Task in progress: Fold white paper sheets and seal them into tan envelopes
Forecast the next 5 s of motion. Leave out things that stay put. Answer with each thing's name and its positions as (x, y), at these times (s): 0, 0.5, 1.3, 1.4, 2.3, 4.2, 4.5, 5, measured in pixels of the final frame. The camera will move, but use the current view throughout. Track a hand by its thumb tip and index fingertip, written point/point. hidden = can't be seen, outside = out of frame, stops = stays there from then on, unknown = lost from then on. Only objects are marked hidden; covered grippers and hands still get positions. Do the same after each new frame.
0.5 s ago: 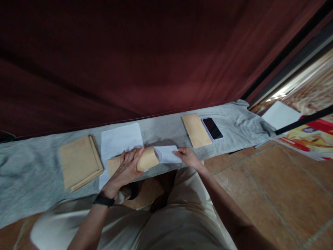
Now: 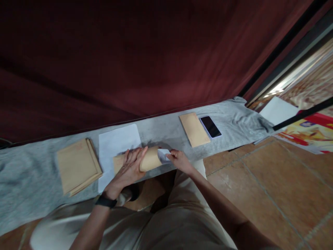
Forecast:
tan paper envelope: (138, 160) (142, 158) (156, 143) (156, 143) (156, 145) (160, 137) stops
left hand: (143, 169)/(147, 149) (146, 167)/(152, 149) (152, 162)/(147, 155) (157, 161)/(159, 159) (156, 154)/(157, 152) (157, 147)/(155, 141) (159, 151)/(157, 143) (166, 158)/(166, 154)
right hand: (166, 155)/(170, 162) (166, 155)/(166, 161) (174, 148)/(172, 153) (173, 148)/(172, 153) (172, 149)/(169, 153) (177, 151)/(172, 149) (175, 154)/(171, 151) (175, 151)/(172, 151)

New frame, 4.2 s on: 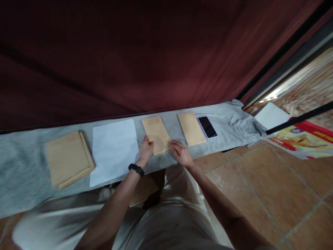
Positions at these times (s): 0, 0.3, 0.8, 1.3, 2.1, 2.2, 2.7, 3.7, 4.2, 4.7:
left hand: (154, 144)/(151, 137) (155, 148)/(154, 140) (162, 155)/(162, 151) (164, 160)/(167, 153) (164, 164)/(165, 153) (163, 164)/(165, 153) (166, 163)/(165, 152) (163, 162)/(162, 152) stops
right hand: (173, 149)/(169, 147) (171, 152)/(167, 149) (171, 149)/(168, 149) (169, 148)/(169, 148) (164, 157)/(161, 150) (164, 159)/(161, 151) (166, 157)/(164, 148) (170, 156)/(169, 146) stops

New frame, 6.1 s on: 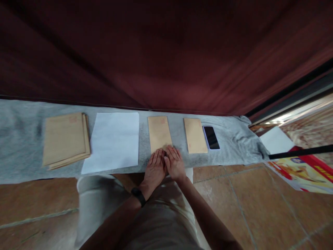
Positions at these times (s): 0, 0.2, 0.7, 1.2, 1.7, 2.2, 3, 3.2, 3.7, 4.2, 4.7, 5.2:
left hand: (164, 164)/(165, 153) (162, 164)/(164, 153) (169, 155)/(170, 146) (168, 137)/(167, 128) (168, 131)/(168, 123) (166, 146)/(166, 137) (158, 131)/(158, 124) (161, 140)/(162, 132) (164, 163)/(165, 152) (165, 163)/(165, 152) (164, 163)/(165, 152) (161, 164)/(160, 153)
right hand: (166, 159)/(165, 150) (163, 160)/(162, 150) (167, 161)/(165, 151) (165, 159)/(164, 150) (165, 159)/(164, 149) (165, 159)/(164, 150) (165, 160)/(164, 149) (165, 159)/(164, 150) (169, 154)/(165, 145) (166, 132)/(164, 126) (169, 159)/(167, 148) (166, 162)/(165, 152)

